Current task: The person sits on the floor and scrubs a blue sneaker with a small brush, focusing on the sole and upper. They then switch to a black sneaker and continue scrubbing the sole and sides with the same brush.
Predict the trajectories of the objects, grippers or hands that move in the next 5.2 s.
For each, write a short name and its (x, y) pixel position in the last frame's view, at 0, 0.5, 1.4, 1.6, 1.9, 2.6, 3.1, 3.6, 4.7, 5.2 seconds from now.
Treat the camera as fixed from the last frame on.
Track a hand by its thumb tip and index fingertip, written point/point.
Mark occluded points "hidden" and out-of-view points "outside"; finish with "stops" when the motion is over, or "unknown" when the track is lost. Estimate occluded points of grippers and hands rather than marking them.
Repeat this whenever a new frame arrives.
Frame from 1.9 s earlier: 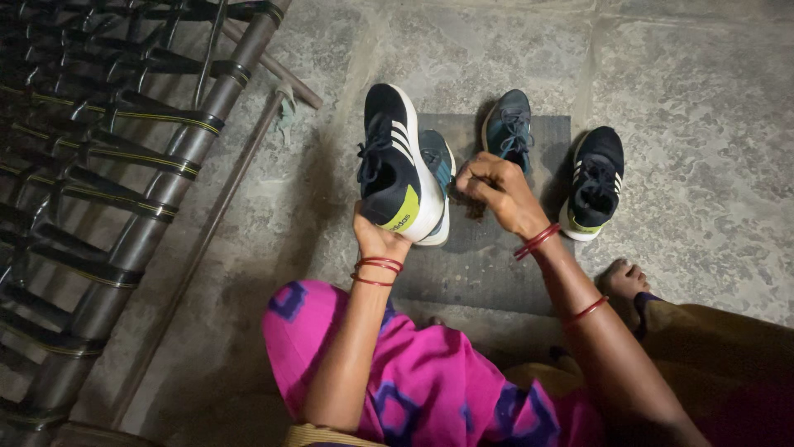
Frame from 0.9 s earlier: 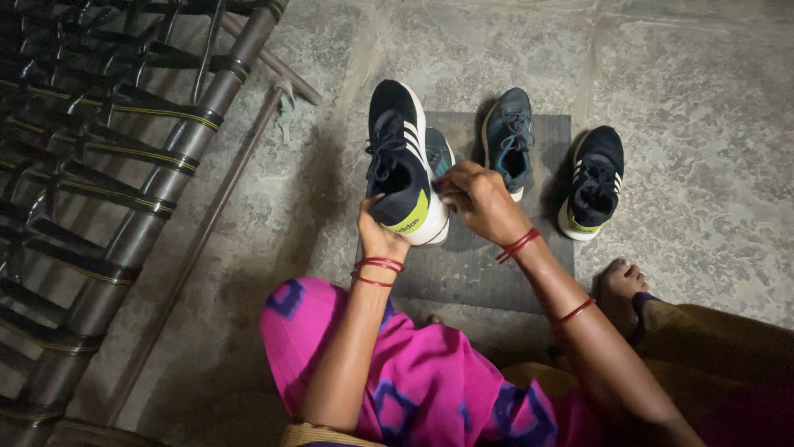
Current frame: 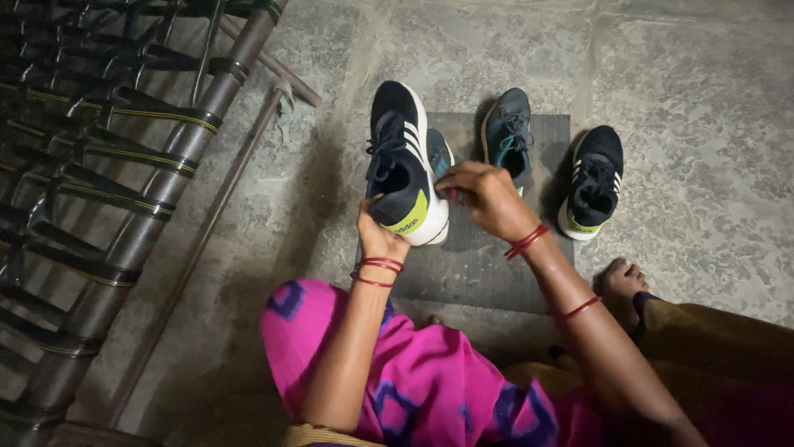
black sneaker with white stripes and lime heel: (403, 163) (391, 164) (380, 166) (389, 167) (388, 169) (394, 168) (402, 173) stops
small dark patterned scrubbing cloth: (452, 194) (442, 214) (446, 210) (439, 200) (422, 228) (420, 220) (448, 190) (449, 193) (412, 231) (432, 212)
left hand: (375, 196)/(394, 183) (364, 195)/(383, 181) (353, 193)/(380, 177) (363, 192)/(389, 176) (363, 192)/(392, 181) (373, 189)/(400, 185) (374, 190)/(399, 178) (383, 190)/(407, 180) (393, 195)/(407, 196) (389, 195)/(407, 191)
right hand: (462, 195)/(440, 182) (462, 214)/(432, 204) (450, 213)/(425, 201) (455, 206)/(429, 184) (429, 229)/(414, 212) (428, 226)/(414, 212) (460, 196)/(442, 177) (456, 202)/(438, 180) (425, 236)/(401, 212) (445, 217)/(425, 196)

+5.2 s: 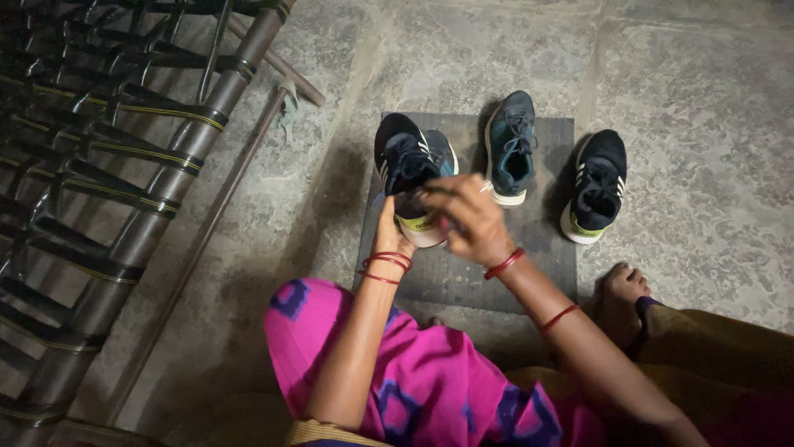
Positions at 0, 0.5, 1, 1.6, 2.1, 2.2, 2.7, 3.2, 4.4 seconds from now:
black sneaker with white stripes and lime heel: (408, 174) (411, 179) (415, 177) (416, 189) (403, 181) (401, 183) (391, 182) (385, 186) (394, 187)
small dark patterned scrubbing cloth: (434, 212) (454, 190) (420, 210) (475, 181) (479, 163) (454, 178) (462, 200) (439, 229) (448, 226)
left hand: (390, 195)/(408, 191) (392, 194)/(411, 189) (397, 195)/(414, 188) (376, 186)/(417, 171) (395, 187)/(405, 178) (397, 189)/(407, 183) (395, 187)/(397, 179) (390, 188)/(399, 182) (395, 187)/(405, 180)
right hand: (448, 217)/(428, 196) (463, 200)/(447, 176) (440, 223)/(424, 201) (463, 184)/(472, 172) (470, 175)/(484, 147) (458, 189)/(454, 165) (467, 204)/(446, 198) (447, 233)/(424, 223) (453, 229)/(432, 226)

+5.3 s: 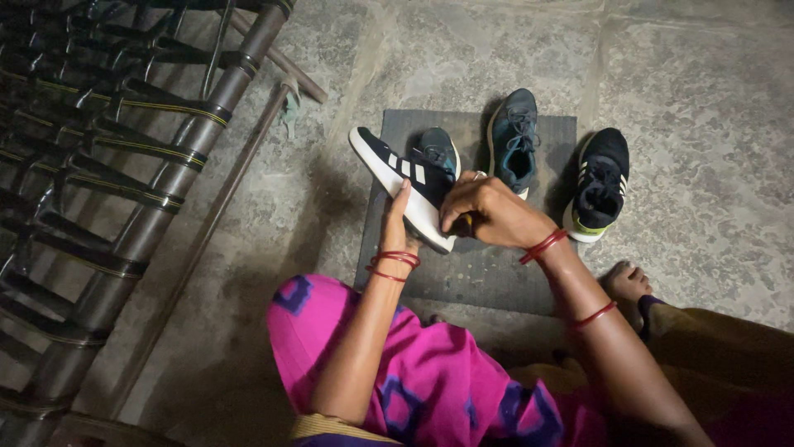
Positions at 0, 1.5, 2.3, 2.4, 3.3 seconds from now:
black sneaker with white stripes and lime heel: (407, 185) (411, 183) (422, 180) (423, 183) (463, 197)
small dark patterned scrubbing cloth: (460, 225) (474, 227) (436, 215) (434, 212) (466, 176)
left hand: (405, 184)/(414, 178) (406, 184)/(417, 179) (411, 191)/(427, 188) (407, 190)/(426, 184) (462, 241)/(454, 190)
right hand: (460, 228)/(444, 226) (473, 232)/(458, 231) (450, 214)/(427, 204) (449, 211)/(428, 200) (477, 178)/(467, 159)

